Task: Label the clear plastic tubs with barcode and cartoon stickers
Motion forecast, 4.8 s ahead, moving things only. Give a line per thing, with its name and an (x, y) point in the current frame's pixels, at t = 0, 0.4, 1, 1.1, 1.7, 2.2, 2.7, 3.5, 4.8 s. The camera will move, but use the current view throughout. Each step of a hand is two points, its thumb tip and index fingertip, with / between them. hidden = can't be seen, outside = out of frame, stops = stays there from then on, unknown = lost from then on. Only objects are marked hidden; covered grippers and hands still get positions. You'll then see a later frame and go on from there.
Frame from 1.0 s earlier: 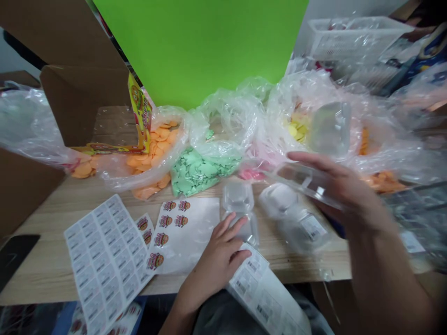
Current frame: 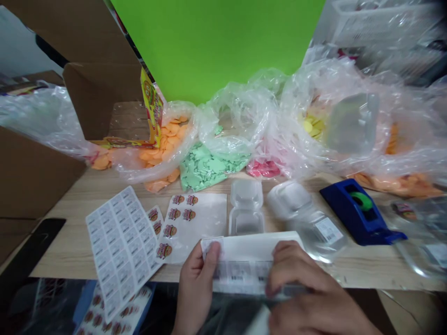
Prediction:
white barcode sticker sheet: (248, 265) (269, 292) (266, 285) (269, 290) (284, 289) (283, 274) (296, 304) (267, 252) (280, 304)
clear plastic clamshell tub: (247, 209) (247, 209) (247, 209) (247, 209) (247, 210) (346, 212) (308, 221) (305, 218) (305, 218)
white barcode sticker: hidden (246, 226) (246, 225) (246, 225) (247, 208) (367, 222) (332, 235) (329, 232) (329, 232)
left hand: (219, 246)/(223, 254) (242, 275)/(243, 274) (241, 256)/(242, 260) (241, 260)/(244, 260) (259, 261)/(258, 261) (255, 261)/(261, 262) (239, 256)/(239, 262) (234, 271)/(255, 255) (238, 274)/(243, 276)
right hand: (280, 306)/(278, 312) (253, 217)/(254, 204) (258, 215)/(256, 201) (252, 227)/(249, 207) (245, 217)/(238, 203) (371, 246)/(348, 198) (345, 249)/(322, 218) outside (244, 232)/(239, 207)

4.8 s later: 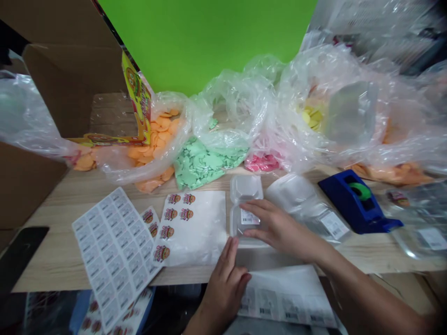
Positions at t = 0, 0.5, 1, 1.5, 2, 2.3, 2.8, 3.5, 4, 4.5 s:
white barcode sticker sheet: (286, 300) (289, 278) (288, 292) (274, 268) (257, 295) (248, 287) (263, 296) (256, 290) (263, 280) (276, 277)
clear plastic clamshell tub: (247, 207) (329, 174) (310, 212) (311, 209) (311, 209) (311, 209) (311, 209) (311, 209) (311, 209) hidden
clear plastic clamshell tub: hidden (248, 207) (248, 207) (248, 207) (248, 207) (248, 207) (248, 207) (248, 207) (248, 207) (309, 211)
white barcode sticker: (249, 216) (350, 178) (332, 225) (337, 224) (337, 224) (337, 224) (337, 224) (337, 224) hidden hidden
white barcode sticker: hidden hidden hidden hidden hidden hidden (255, 224) (249, 221) (256, 206) (332, 224)
left hand: (242, 273)/(247, 275) (259, 254)/(262, 260) (227, 240)/(220, 262) (226, 253)/(225, 259) (207, 259)/(207, 272) (203, 250)/(206, 262) (238, 289)/(239, 293) (243, 265)/(245, 269) (262, 256)/(259, 257) (236, 251)/(240, 253)
right hand: (247, 231)/(240, 205) (343, 202)/(312, 169) (339, 224)/(324, 210) (304, 246)/(298, 242) (289, 268)/(287, 248) (294, 277)/(279, 277) (259, 213)/(255, 196) (248, 231)/(243, 209) (262, 204)/(248, 188) (345, 242)/(322, 218)

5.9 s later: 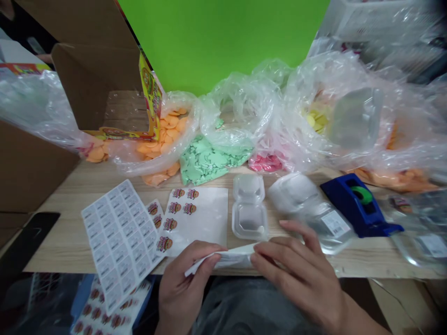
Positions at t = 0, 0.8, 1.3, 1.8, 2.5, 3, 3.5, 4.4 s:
white barcode sticker sheet: (236, 258) (262, 264) (258, 262) (269, 261) (292, 267) (272, 259) (269, 263) (265, 267)
clear plastic clamshell tub: (249, 206) (249, 206) (249, 206) (255, 194) (312, 209) stops
white barcode sticker: hidden (250, 217) (245, 217) (250, 200) (332, 224) (339, 221) stops
white barcode sticker: hidden hidden hidden hidden hidden hidden (290, 216) (248, 218)
left hand: (214, 254)/(225, 256) (245, 260)/(246, 263) (239, 255)/(245, 253) (249, 245)/(252, 241) (262, 266)/(268, 267) unknown
right hand: (266, 265)/(252, 267) (253, 208)/(247, 193) (239, 235)/(239, 206) (249, 211)/(242, 190) (343, 238)/(323, 219) (285, 257)/(274, 253) (304, 217)/(298, 200) (253, 217)/(252, 198)

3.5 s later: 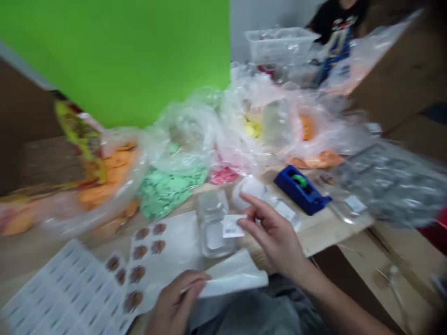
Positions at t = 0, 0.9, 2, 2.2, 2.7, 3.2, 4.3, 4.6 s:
white barcode sticker sheet: (229, 278) (238, 279) (243, 280) (222, 278) (205, 271) (242, 294) (255, 291) (261, 290)
clear plastic clamshell tub: (215, 221) (215, 221) (260, 209) (251, 211) stops
clear plastic clamshell tub: hidden hidden (211, 226) (211, 226) (211, 226) (211, 226) (204, 227) (267, 207)
white barcode sticker: (234, 226) (213, 237) (277, 212) (280, 213) (280, 213) (280, 213) (280, 213) hidden
white barcode sticker: hidden hidden hidden hidden hidden (214, 241) (205, 228) (282, 203)
right hand: (241, 225)/(235, 210) (216, 234)/(212, 215) (282, 219)/(267, 198) (246, 253)/(232, 241) (202, 334)/outside (215, 233)/(210, 219) (201, 238)/(195, 223) (276, 233)/(251, 187)

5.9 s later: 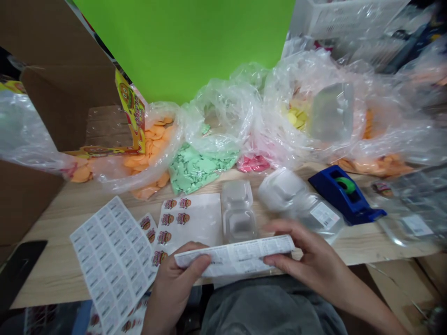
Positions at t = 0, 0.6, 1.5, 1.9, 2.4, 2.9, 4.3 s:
white barcode sticker sheet: (236, 256) (223, 267) (220, 269) (241, 272) (250, 276) (253, 271) (234, 271)
clear plastic clamshell tub: (238, 211) (238, 211) (238, 211) (238, 211) (238, 211) (236, 211) (299, 204)
white barcode sticker: hidden hidden hidden (242, 224) (237, 225) (239, 215) (325, 216)
left hand: (210, 258)/(210, 254) (199, 258)/(205, 264) (199, 256)/(201, 264) (227, 282)/(231, 283) (235, 263)/(237, 264) (235, 274)/(240, 274) (219, 258)/(224, 265)
right hand: (270, 258)/(264, 230) (270, 253)/(258, 246) (271, 270)/(259, 273) (247, 215)/(241, 210) (240, 219)/(233, 208) (238, 229)/(233, 209) (272, 269)/(252, 261)

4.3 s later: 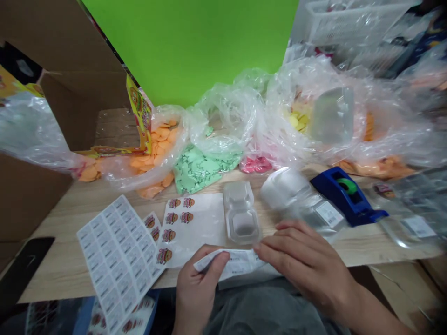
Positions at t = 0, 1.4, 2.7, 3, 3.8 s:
white barcode sticker sheet: (239, 264) (258, 267) (268, 269) (275, 276) (259, 284)
clear plastic clamshell tub: (241, 212) (241, 212) (281, 202) (302, 206) (301, 205)
white barcode sticker: hidden (245, 223) (285, 198) (330, 215) (329, 215)
left hand: (224, 253)/(228, 260) (241, 279)/(244, 279) (253, 253)/(254, 258) (241, 257)/(245, 263) (246, 276)/(255, 271)
right hand: (276, 262)/(256, 254) (246, 216)/(240, 199) (285, 225)/(268, 183) (343, 233)/(317, 198) (281, 274)/(265, 256)

